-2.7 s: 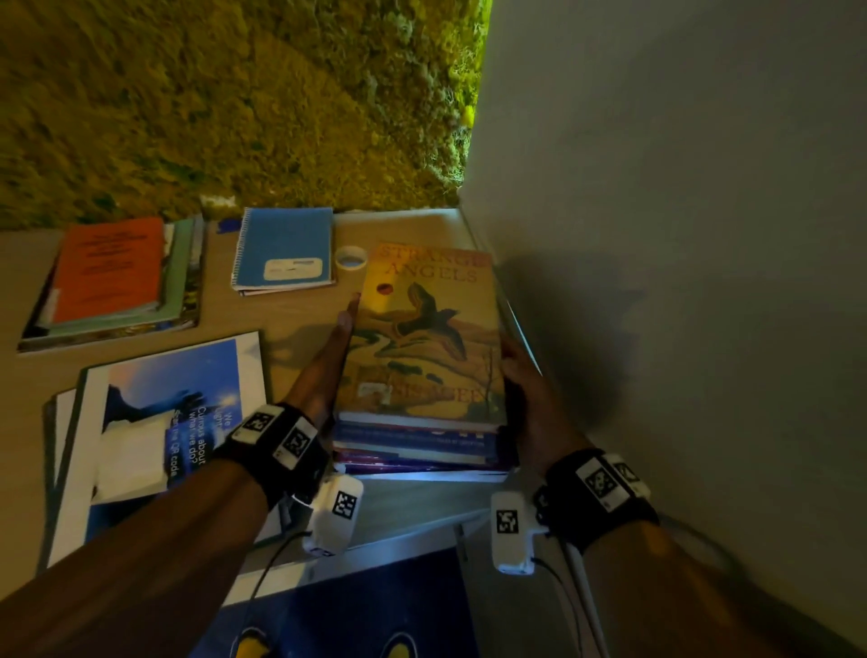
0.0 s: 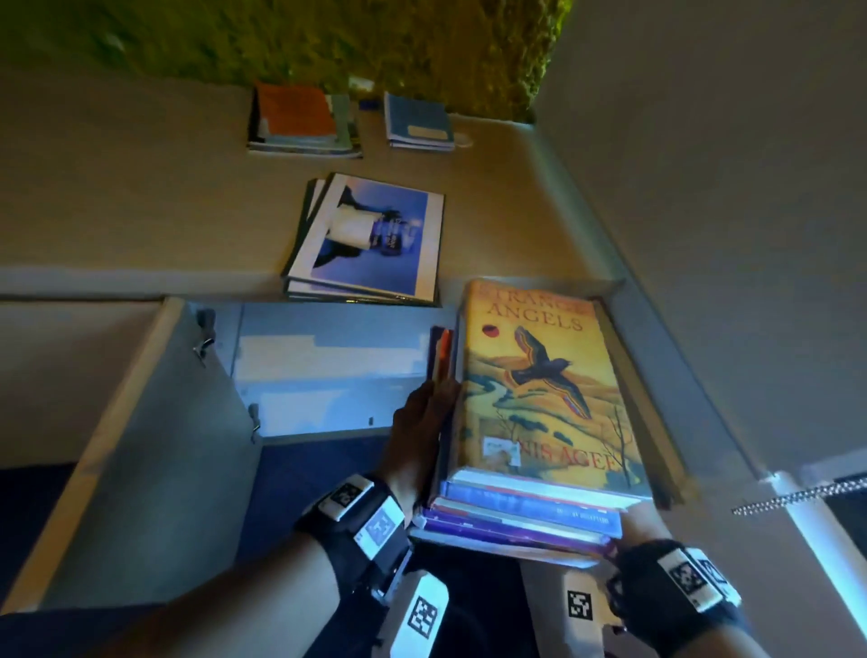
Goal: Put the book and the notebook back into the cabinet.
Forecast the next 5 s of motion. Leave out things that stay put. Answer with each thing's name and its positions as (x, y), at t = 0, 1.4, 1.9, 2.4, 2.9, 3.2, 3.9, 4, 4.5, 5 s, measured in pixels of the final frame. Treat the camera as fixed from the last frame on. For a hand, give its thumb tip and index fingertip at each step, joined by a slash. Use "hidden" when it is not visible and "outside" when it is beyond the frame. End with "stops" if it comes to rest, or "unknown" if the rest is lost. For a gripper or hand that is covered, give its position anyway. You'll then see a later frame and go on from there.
stack of books with yellow bird cover: (538, 407) (312, 307) (301, 310) (286, 310) (283, 313) stops
left hand: (447, 373)/(461, 381) (277, 301)/(287, 306) (244, 331)/(249, 326) (249, 337)/(256, 336) (256, 334)/(241, 329) (262, 332)/(224, 321) (265, 334)/(242, 321) (265, 333)/(242, 322) (263, 335)/(243, 323) (254, 332)/(241, 323)
right hand: (593, 483)/(577, 462) (346, 302)/(333, 307) (338, 309)/(322, 319) (319, 307)/(313, 299) (308, 314)/(312, 290) (316, 313)/(324, 283) (308, 348)/(318, 304) (307, 349)/(315, 307) (305, 345)/(311, 309) (303, 343)/(311, 308)

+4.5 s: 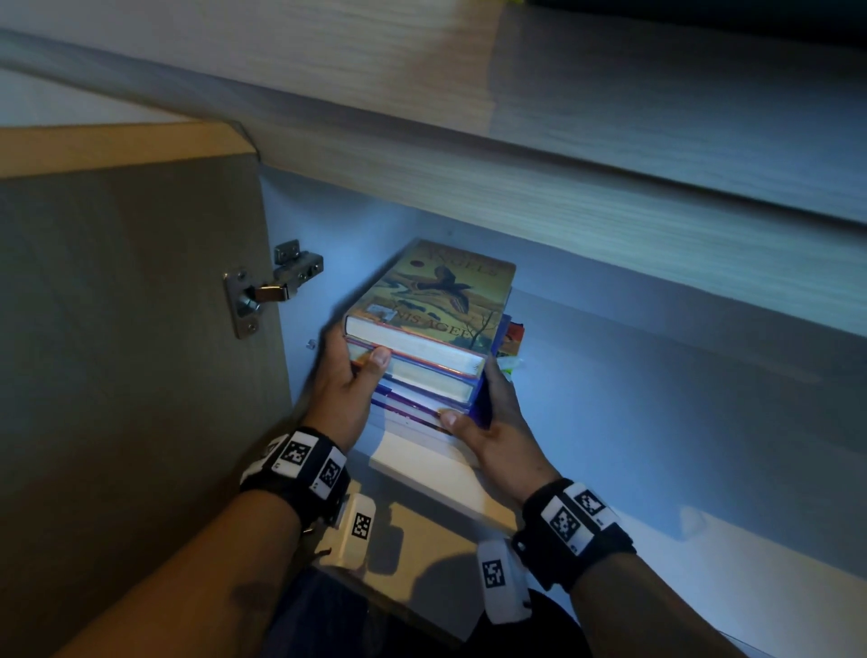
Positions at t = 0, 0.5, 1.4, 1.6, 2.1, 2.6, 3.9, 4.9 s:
stack of framed blue posters: (704, 16) (704, 16) (704, 16) (704, 16) (704, 16) outside outside (675, 461)
left hand: (382, 349)/(366, 320) (372, 336)/(361, 319) (369, 338)/(355, 314) (379, 355)/(363, 329) outside outside unknown
right hand: (445, 405)/(482, 351) (444, 397)/(485, 346) (451, 397)/(478, 355) (451, 416)/(454, 410) unknown

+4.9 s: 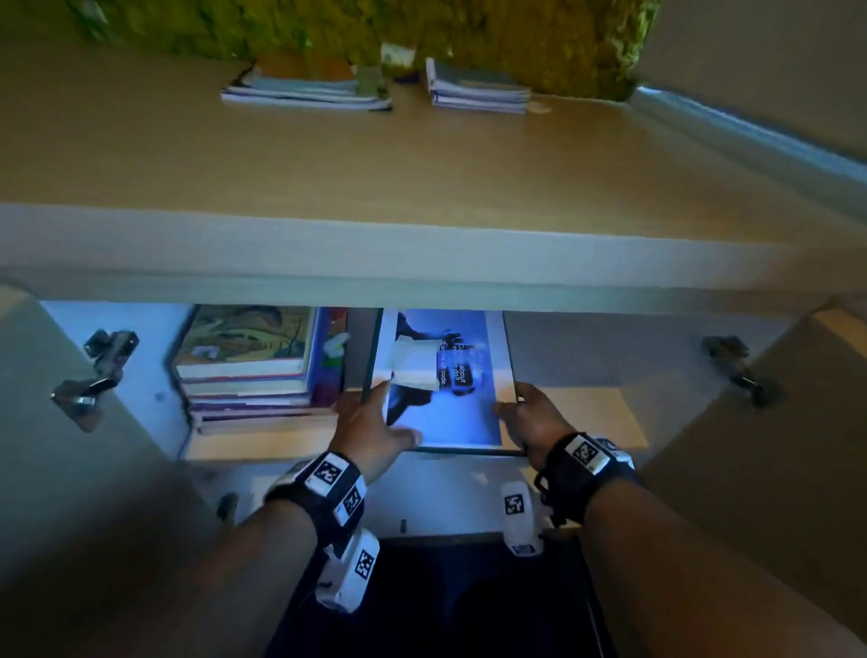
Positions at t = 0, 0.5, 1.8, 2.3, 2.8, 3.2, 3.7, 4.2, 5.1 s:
stack of framed blue posters: (444, 376) (422, 381) (420, 384) (420, 384) (420, 384) (415, 389) (410, 384) (407, 383) hidden
left hand: (417, 433)/(386, 379) (399, 437)/(381, 400) (228, 410)/(196, 405) (230, 403)/(196, 402) (225, 420)/(183, 413) (368, 452)/(373, 435) (388, 464)/(387, 431) (384, 472)/(383, 435) outside
right hand: (499, 416)/(494, 407) (465, 403)/(479, 399) (327, 377)/(325, 376) (316, 394)/(316, 379) (315, 414)/(314, 402) (430, 384)/(432, 376) (442, 410)/(446, 385) (448, 408)/(450, 380) outside

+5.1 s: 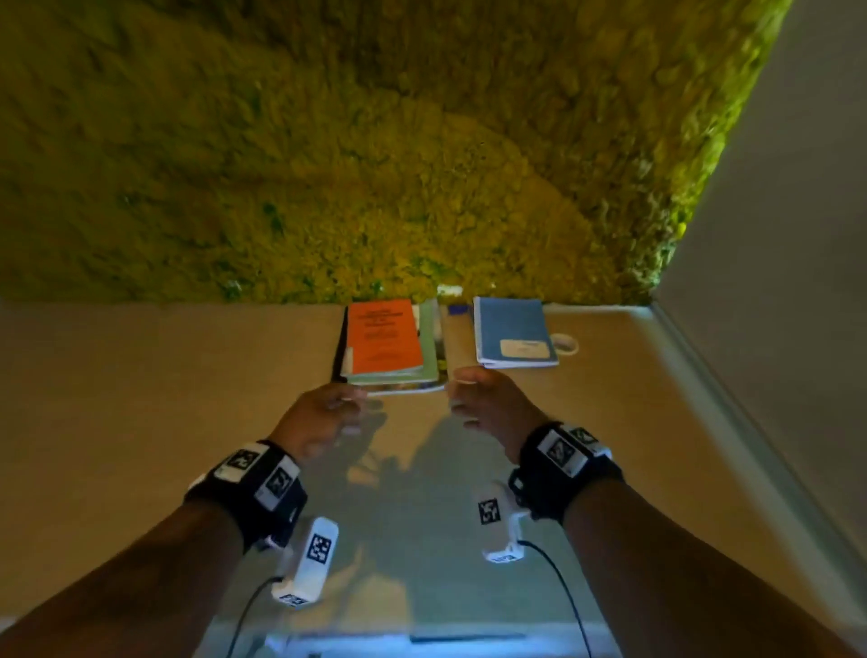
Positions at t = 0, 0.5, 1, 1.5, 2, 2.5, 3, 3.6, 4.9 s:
stack of booklets with orange cover: (389, 343) (390, 345) (381, 404) (399, 421) (392, 427) (404, 461) outside outside (587, 564)
left hand: (356, 414)/(362, 402) (359, 344)/(342, 359) (355, 433)/(348, 403) (355, 466)/(342, 431) (359, 458)/(340, 440) (367, 527)/(352, 478) outside outside (597, 637)/(576, 579)
right hand: (437, 387)/(442, 385) (421, 347)/(425, 354) (423, 400)/(428, 400) (455, 460)/(452, 430) (441, 460)/(447, 441) (464, 503)/(466, 477) outside outside (610, 584)/(619, 586)

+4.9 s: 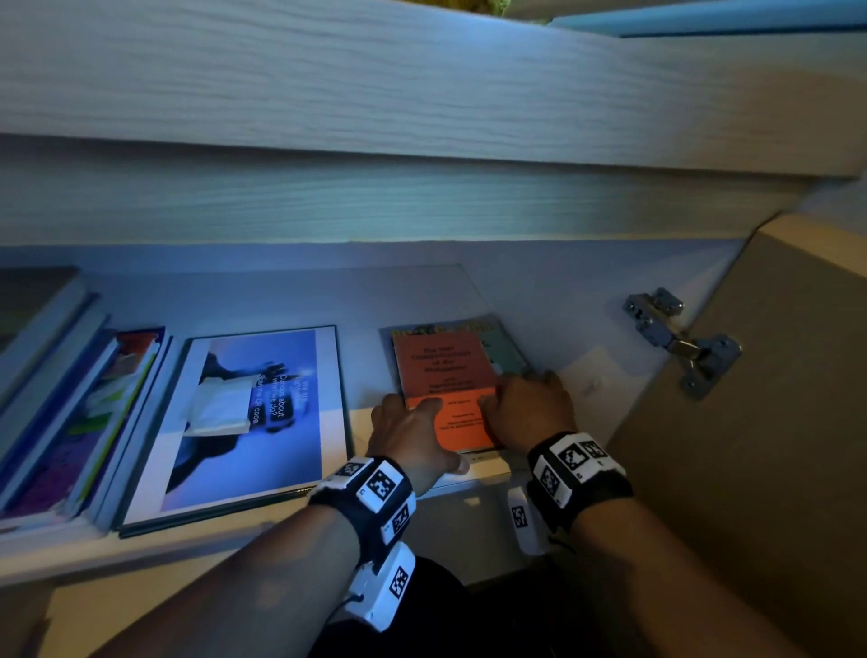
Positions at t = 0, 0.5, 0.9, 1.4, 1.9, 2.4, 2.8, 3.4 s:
stack of booklets with orange cover: (454, 380) (453, 382) (484, 357) stops
stack of blue spiral notebooks: (302, 9) (302, 9) (302, 9) (302, 9) (296, 14) (282, 17) outside outside
left hand: (470, 462)/(438, 399) (465, 462)/(437, 397) (313, 548)/(344, 505) outside outside outside outside unknown
right hand: (486, 398)/(500, 405) (493, 413)/(497, 406) (379, 498)/(367, 513) outside outside/(358, 5) outside/(325, 16) outside unknown

